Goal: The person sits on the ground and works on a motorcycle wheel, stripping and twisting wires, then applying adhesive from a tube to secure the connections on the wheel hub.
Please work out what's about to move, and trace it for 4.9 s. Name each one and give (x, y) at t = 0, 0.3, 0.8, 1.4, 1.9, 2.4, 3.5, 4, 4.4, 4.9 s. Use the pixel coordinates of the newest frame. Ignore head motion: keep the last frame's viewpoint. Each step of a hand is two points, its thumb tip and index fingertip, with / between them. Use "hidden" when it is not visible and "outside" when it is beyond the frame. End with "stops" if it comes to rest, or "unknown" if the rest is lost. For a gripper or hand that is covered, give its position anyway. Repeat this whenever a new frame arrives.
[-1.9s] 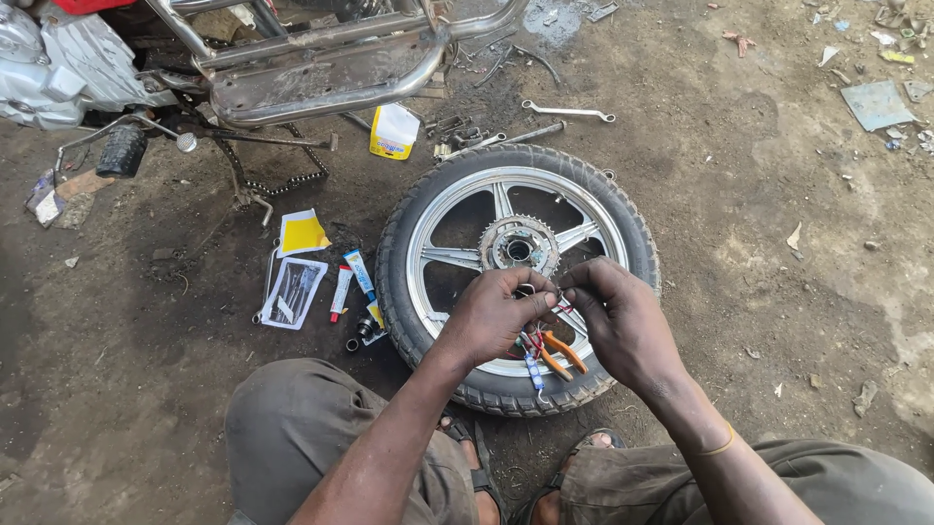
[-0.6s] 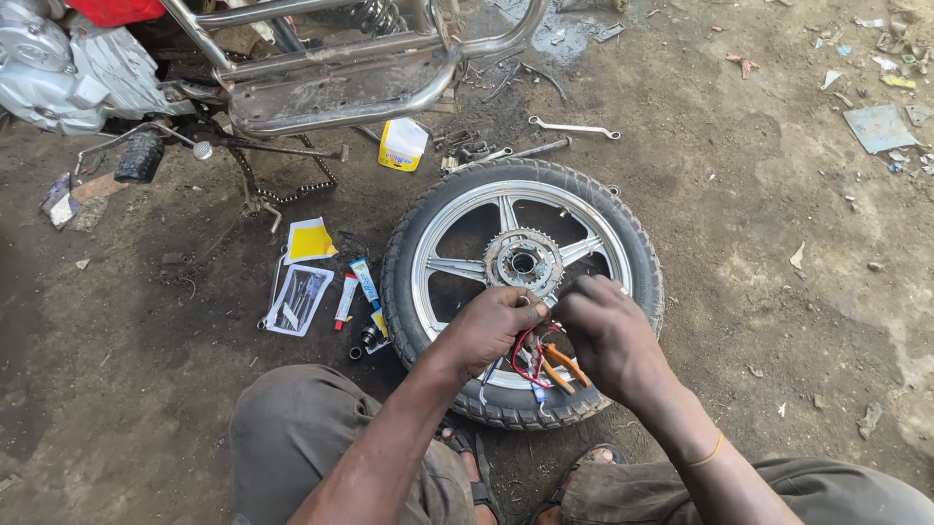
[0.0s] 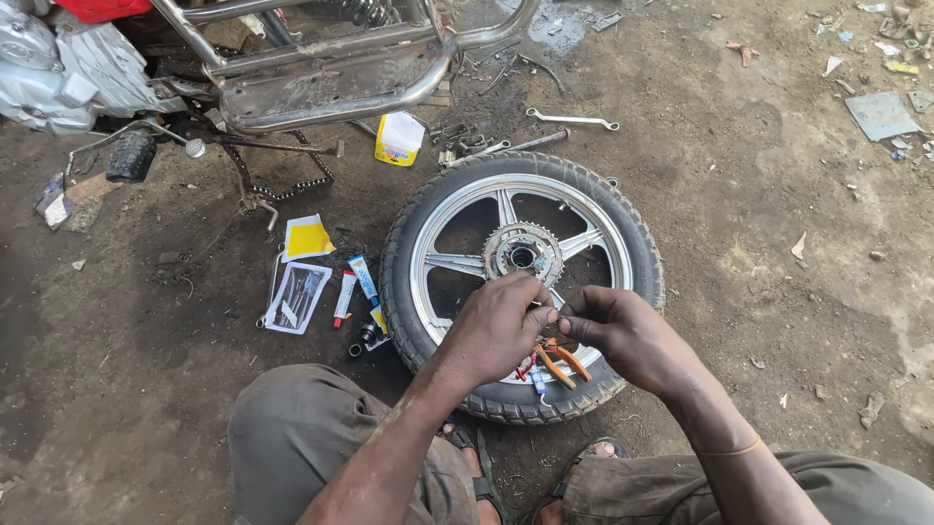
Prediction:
red wire bundle with LED modules: (543, 332) (542, 340) (536, 344) (547, 333) (540, 338) (538, 337) (539, 338) (535, 345) (545, 345) (527, 357)
left hand: (547, 306)/(545, 310) (546, 301)/(542, 316) (546, 303)/(550, 312) (547, 299)/(554, 304) (548, 301)/(554, 315) (544, 303)/(549, 309) (544, 305)/(545, 317) (537, 308)/(541, 318) (553, 311)/(552, 319) (551, 310)/(539, 327)
right hand: (561, 324)/(560, 327) (560, 325)/(567, 319) (560, 317)/(567, 314) (559, 311)/(560, 310) (565, 311)/(564, 315) (560, 311)/(558, 305) (555, 323)/(557, 320) (554, 333)/(547, 317) (547, 336)/(550, 335) (550, 331)/(555, 329)

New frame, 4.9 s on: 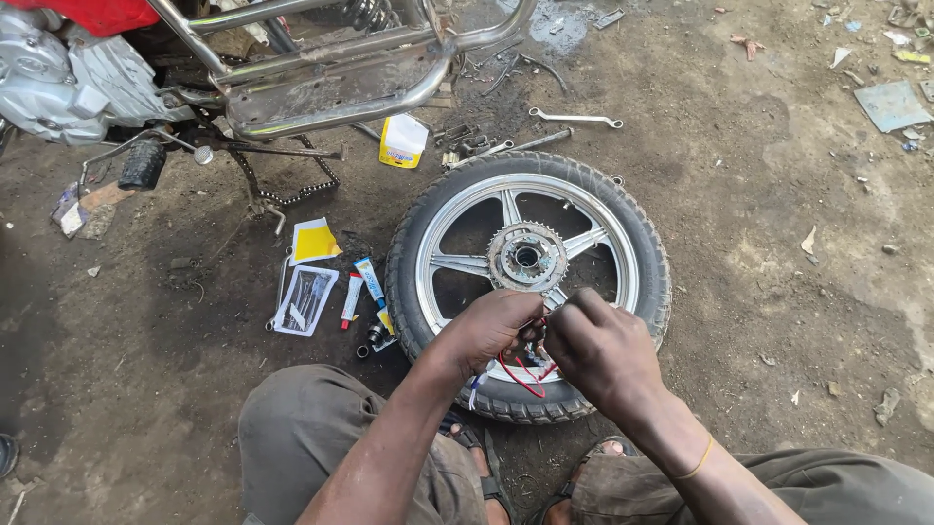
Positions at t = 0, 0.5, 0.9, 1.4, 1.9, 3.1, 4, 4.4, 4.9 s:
red wire bundle with LED modules: (528, 353) (546, 339) (538, 344) (538, 347) (533, 343) (546, 326) (532, 318) stops
left hand: (551, 305)/(539, 323) (546, 311)/(548, 318) (544, 318)/(541, 325) (554, 321)/(546, 328) (530, 257)/(565, 297) (549, 293)/(551, 286) (544, 290)/(537, 272) (556, 296)/(545, 270) (551, 302)/(545, 269)
right hand: (550, 327)/(555, 325) (555, 314)/(548, 317) (548, 338)/(555, 332) (562, 326)/(567, 304) (552, 320)/(554, 294) (557, 301)/(557, 298) (553, 289)/(549, 291) (564, 285)/(563, 275) (555, 291)/(563, 277)

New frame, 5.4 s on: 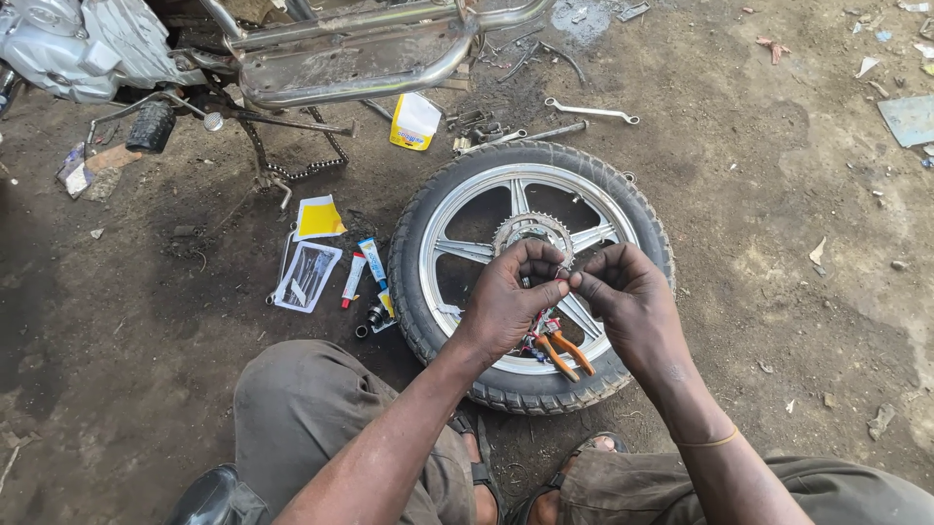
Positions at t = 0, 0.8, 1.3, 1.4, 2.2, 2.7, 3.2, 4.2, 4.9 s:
left hand: (565, 287)/(559, 260) (562, 280)/(544, 261) (559, 284)/(542, 263) (561, 285)/(544, 265) (565, 287)/(545, 266) (574, 292)/(567, 280) (563, 281)/(543, 263) (556, 289)/(552, 275) (554, 286)/(543, 271)
right hand: (568, 278)/(581, 270) (573, 282)/(566, 272) (571, 279)/(567, 275) (569, 286)/(567, 283) (565, 289)/(567, 289) (581, 287)/(576, 295) (567, 289)/(573, 275) (565, 317)/(565, 304) (566, 289)/(561, 294)

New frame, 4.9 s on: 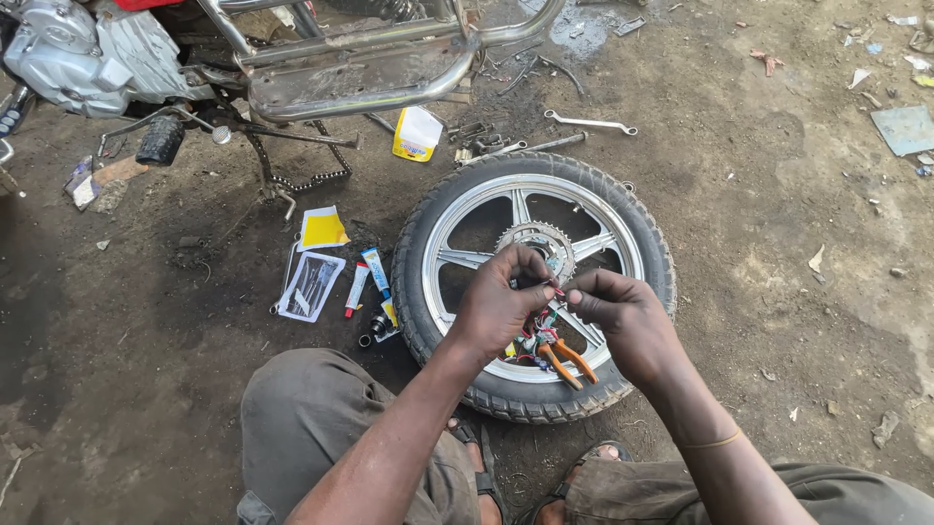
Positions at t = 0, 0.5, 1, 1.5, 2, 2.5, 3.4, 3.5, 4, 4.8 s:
red wire bundle with LED modules: (543, 318) (542, 319) (545, 316) (544, 320) (546, 314) (523, 292) (545, 227) (546, 224) (544, 224) (548, 300)
left hand: (555, 292)/(545, 277) (556, 293)/(549, 277) (558, 294)/(549, 277) (555, 293)/(548, 278) (564, 296)/(554, 277) (531, 265)/(521, 253) (445, 214)/(458, 202) (437, 209)/(452, 200) (433, 208)/(450, 201) (556, 282)/(548, 263)
right hand: (567, 296)/(563, 300) (593, 273)/(581, 288) (569, 292)/(566, 292) (561, 292)/(563, 302) (564, 289)/(566, 298) (566, 308)/(564, 292) (658, 269)/(668, 275) (663, 267)/(666, 265) (660, 259)/(660, 260) (611, 281)/(600, 262)

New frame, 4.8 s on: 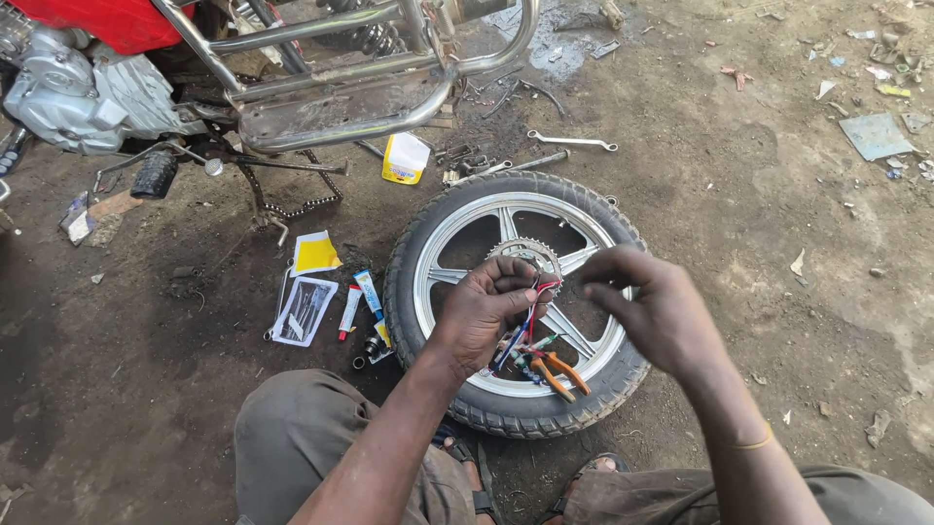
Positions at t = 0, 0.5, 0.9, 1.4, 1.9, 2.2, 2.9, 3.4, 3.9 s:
red wire bundle with LED modules: (531, 314) (526, 326) (527, 327) (532, 327) (528, 325) (534, 327) (523, 319) (557, 309) (575, 276)
left hand: (538, 296)/(529, 278) (542, 292)/(532, 281) (546, 298)/(532, 285) (545, 297)/(532, 286) (539, 295)/(525, 281) (545, 297)/(531, 280) (528, 283)/(513, 274) (535, 312)/(550, 292) (518, 280)/(510, 279)
right hand: (589, 292)/(578, 274) (554, 304)/(545, 292) (549, 305)/(550, 299) (553, 295)/(555, 290) (555, 295)/(550, 290) (558, 301)/(555, 304) (527, 319)/(534, 314) (577, 289)/(575, 282) (651, 276)/(654, 271)

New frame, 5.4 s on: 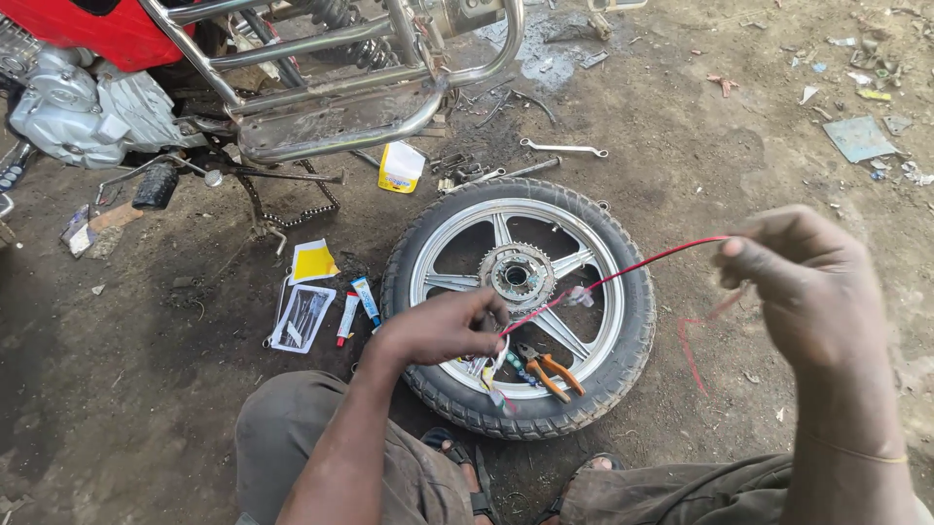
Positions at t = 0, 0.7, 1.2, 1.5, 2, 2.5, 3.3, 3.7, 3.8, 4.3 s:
red wire bundle with LED modules: (581, 292) (564, 277) (561, 303) (540, 301) (577, 298) (562, 285) (568, 294) stops
green LED module: hidden hidden (479, 359) (481, 373) (511, 351) (501, 341) (516, 340) (505, 355) (500, 358) (498, 346)
red LED module with short leads: hidden hidden hidden hidden hidden hidden (414, 355) (399, 335) stops
left hand: (498, 348)/(498, 328) (514, 317)/(501, 320) (551, 309)/(551, 308) (495, 327)/(489, 307) (477, 378)/(472, 363) (490, 342)/(488, 337) (432, 335)/(429, 325) (502, 337)/(510, 339) (499, 341)/(502, 343) (507, 341)/(504, 325)
right hand: (721, 248)/(734, 242) (679, 225)/(682, 232) (544, 319)/(546, 299) (544, 309)/(542, 315) (601, 291)/(610, 288) (505, 343)/(517, 352) (538, 327)/(534, 334) (514, 319)/(513, 318) (517, 315)/(520, 309) (508, 334)/(504, 320)

